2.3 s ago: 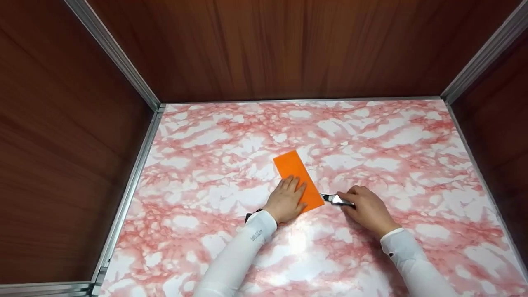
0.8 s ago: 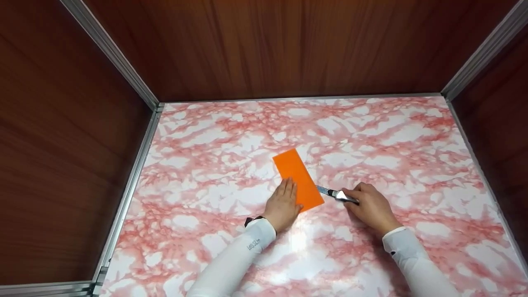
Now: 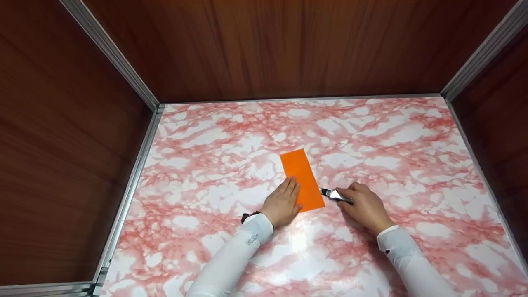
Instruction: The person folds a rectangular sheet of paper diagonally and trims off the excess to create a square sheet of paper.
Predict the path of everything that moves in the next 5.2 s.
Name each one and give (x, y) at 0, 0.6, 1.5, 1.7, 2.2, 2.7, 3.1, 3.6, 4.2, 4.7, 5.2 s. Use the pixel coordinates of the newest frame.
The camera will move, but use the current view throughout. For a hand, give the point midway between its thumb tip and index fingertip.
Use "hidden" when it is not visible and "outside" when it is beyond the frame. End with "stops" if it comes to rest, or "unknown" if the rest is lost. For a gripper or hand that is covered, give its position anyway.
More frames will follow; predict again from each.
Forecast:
utility knife: (334, 196) (335, 194) (335, 191) (333, 190) (331, 188) (336, 185) (336, 185) (330, 183) stops
right hand: (340, 194) (342, 193) (343, 191) (339, 189) (337, 187) (344, 185) (344, 185) (337, 182) stops

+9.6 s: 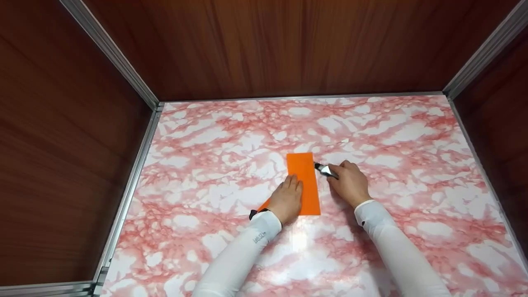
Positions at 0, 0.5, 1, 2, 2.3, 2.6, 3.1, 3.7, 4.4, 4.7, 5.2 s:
utility knife: (326, 170) (325, 168) (336, 164) (392, 170) (395, 171) (396, 172) (400, 177) stops
orange paper strip: hidden hidden (305, 182) (305, 182) (305, 182) (305, 182) (305, 182) (305, 182) (322, 182) (343, 182) (351, 183)
right hand: (332, 169) (331, 167) (343, 165) (397, 170) (401, 171) (400, 173) (378, 170) (303, 192) (325, 192) (343, 192) (352, 190)

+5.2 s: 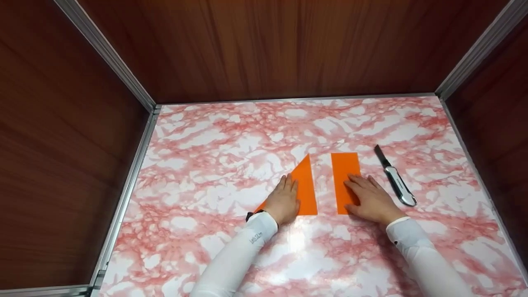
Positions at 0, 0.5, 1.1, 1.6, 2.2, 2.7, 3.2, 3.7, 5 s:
right hand: (348, 190) (322, 179) (315, 173) (312, 175) (321, 169) (328, 169) (333, 167) (335, 172) (330, 179)

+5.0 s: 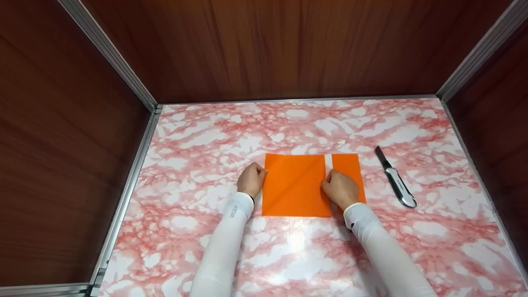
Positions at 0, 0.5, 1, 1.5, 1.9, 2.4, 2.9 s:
left hand: (269, 170) (269, 170) (268, 170) (287, 185) (288, 203) unknown
right hand: (330, 180) (330, 179) (315, 174) (315, 174) (315, 174) (300, 192) (300, 187)

